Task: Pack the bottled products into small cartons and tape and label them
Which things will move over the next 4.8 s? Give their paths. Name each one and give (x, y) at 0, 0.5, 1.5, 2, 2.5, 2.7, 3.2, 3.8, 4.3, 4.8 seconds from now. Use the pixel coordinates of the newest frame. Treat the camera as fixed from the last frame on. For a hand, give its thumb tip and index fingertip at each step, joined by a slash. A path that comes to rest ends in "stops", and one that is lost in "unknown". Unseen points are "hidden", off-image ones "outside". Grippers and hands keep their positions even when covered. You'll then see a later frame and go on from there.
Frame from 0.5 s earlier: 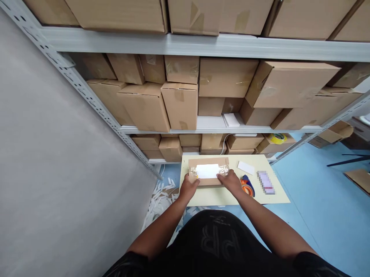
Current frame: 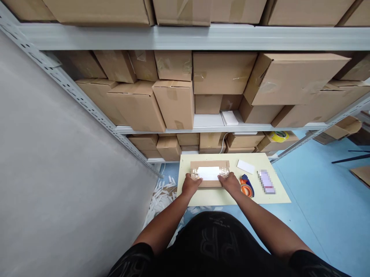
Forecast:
small taped cardboard carton with white label: (209, 173) (209, 174) (213, 167) (217, 166) (227, 163) (239, 162) (305, 161) outside outside outside
left hand: (201, 178)/(193, 176) (193, 177)/(190, 175) (193, 172)/(196, 169) (195, 169)/(198, 166) (209, 167)/(209, 163) (220, 164)/(219, 160) (280, 154)/(277, 151) (367, 179)/(364, 179) outside outside
right hand: (220, 175)/(227, 176) (225, 174)/(227, 175) (234, 174)/(230, 173) unknown

